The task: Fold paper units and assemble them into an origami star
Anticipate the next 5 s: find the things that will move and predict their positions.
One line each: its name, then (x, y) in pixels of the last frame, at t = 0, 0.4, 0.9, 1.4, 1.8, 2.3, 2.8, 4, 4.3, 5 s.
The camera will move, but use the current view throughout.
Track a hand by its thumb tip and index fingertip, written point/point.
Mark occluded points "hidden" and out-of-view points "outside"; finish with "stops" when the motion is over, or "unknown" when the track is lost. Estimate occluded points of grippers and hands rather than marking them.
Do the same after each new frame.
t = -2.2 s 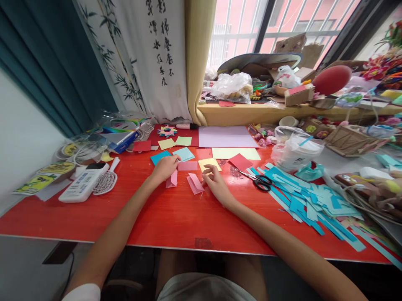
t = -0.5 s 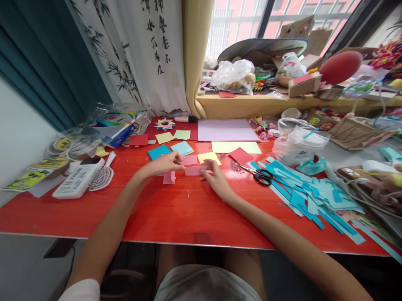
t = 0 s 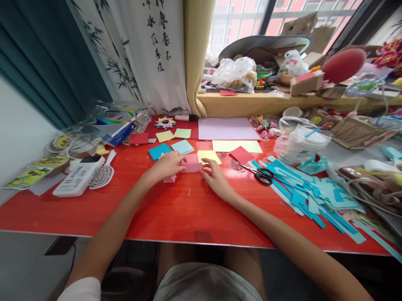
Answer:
folded pink paper: (171, 179) (171, 179) (171, 179) (164, 174) (166, 178) (166, 177) (182, 160) (182, 201) (190, 181) (186, 182)
left hand: (185, 166)/(186, 164) (176, 159)/(177, 160) (172, 161)/(174, 158) (167, 164)/(172, 168) (169, 169)/(178, 173) (170, 167)/(177, 171) (181, 151)/(186, 146) (182, 189)/(195, 184) (182, 175)/(186, 176) (179, 168)/(179, 170)
right hand: (203, 171)/(200, 161) (204, 171)/(201, 162) (201, 174)/(197, 159) (193, 183)/(189, 167) (195, 183)/(191, 163) (195, 182)/(192, 162) (190, 184)/(185, 182) (202, 168)/(198, 171) (213, 163)/(211, 160) (207, 167)/(205, 164)

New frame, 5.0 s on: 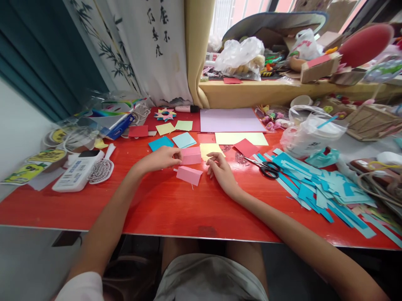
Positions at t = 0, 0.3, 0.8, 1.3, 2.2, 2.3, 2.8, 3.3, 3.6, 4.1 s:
folded pink paper: (189, 176) (189, 176) (191, 174) (191, 168) (190, 171) stops
folded pink paper: (158, 166) (158, 166) (158, 166) (158, 166) (157, 163) (157, 162) (156, 161) (179, 177) (180, 180) (185, 184)
left hand: (181, 162)/(181, 164) (179, 168)/(180, 168) (183, 177)/(185, 168) (183, 167)/(176, 170) (180, 171)/(173, 173) (177, 163)/(170, 167) (164, 157)/(156, 158) (180, 170)/(171, 172) (183, 173)/(178, 178) (177, 165)/(176, 170)
right hand: (210, 161)/(208, 158) (206, 164)/(204, 160) (209, 161)/(207, 159) (208, 164)/(205, 161) (206, 168)/(202, 162) (206, 168)/(203, 164) (205, 168)/(205, 166) (199, 176)/(194, 164) (197, 178)/(194, 179) (199, 179)/(198, 175)

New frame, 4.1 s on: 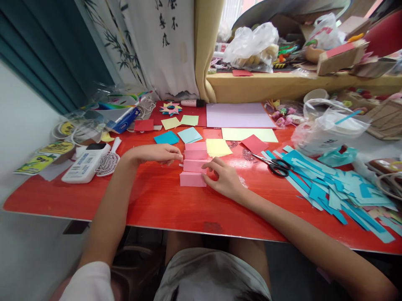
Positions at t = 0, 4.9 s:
folded pink paper: (193, 179) (171, 181)
right hand: (205, 174)/(204, 170) (239, 142)/(226, 146)

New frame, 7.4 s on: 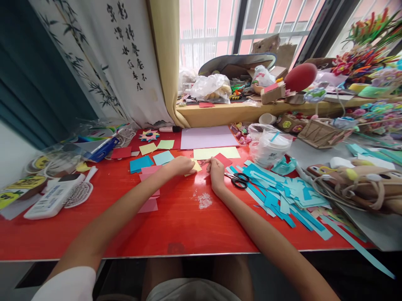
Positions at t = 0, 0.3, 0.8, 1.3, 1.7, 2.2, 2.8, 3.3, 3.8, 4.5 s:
yellow paper square: (195, 167) (197, 167) (198, 168) (197, 167) (197, 166) (198, 167) (198, 165) (197, 164) (199, 160) (191, 166)
left hand: (195, 171)/(189, 168) (196, 170)/(191, 168) (195, 169)/(191, 169) (197, 169)/(192, 168) (196, 169)/(191, 168) (197, 169)/(191, 168) (193, 167)/(198, 165) (191, 165)/(196, 165) (190, 165)/(194, 162) (189, 179)/(193, 178)
right hand: (212, 157)/(206, 164) (212, 157)/(206, 164) (212, 157)/(206, 164) (212, 157)/(205, 164) (211, 157)/(205, 164) (210, 157)/(205, 164) (210, 158)/(205, 165) (210, 158)/(205, 165) (210, 157)/(204, 165) (191, 170)/(189, 169)

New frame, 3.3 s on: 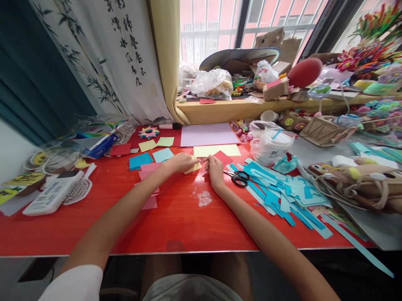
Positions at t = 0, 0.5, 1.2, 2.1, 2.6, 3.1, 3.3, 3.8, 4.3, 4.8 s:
yellow paper square: (197, 161) (199, 157) (191, 165) (186, 166) (188, 167) stops
left hand: (191, 163)/(196, 163) (190, 163)/(193, 159) (188, 176)/(193, 175) (185, 169)/(186, 162) (183, 171)/(185, 163) (183, 172)/(185, 166) stops
right hand: (210, 155)/(205, 162) (210, 155)/(204, 162) (191, 168)/(189, 166) (187, 168)/(186, 171) (188, 168)/(188, 166) stops

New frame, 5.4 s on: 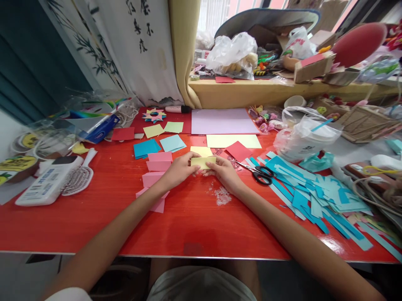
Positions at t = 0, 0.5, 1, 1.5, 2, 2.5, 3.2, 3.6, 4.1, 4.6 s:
yellow paper square: (203, 162) (201, 169) (200, 171) (199, 173) (199, 176) (199, 182) (192, 169) (191, 170) (198, 163) (197, 174)
left hand: (199, 167)/(202, 162) (203, 165)/(203, 166) (202, 167)/(198, 168) (200, 160)/(198, 163) (203, 161)/(200, 166) (204, 164)/(203, 169) (194, 152)/(192, 159) (192, 156)/(189, 161) (191, 156)/(189, 159) (189, 157)/(189, 162)
right hand: (205, 163)/(206, 161) (201, 167)/(203, 168) (204, 163)/(207, 166) (202, 165)/(204, 171) (202, 165)/(206, 173) (199, 170)/(205, 177) (196, 175)/(197, 183) (197, 175)/(199, 186) (210, 160)/(207, 165) (220, 156)/(213, 153)

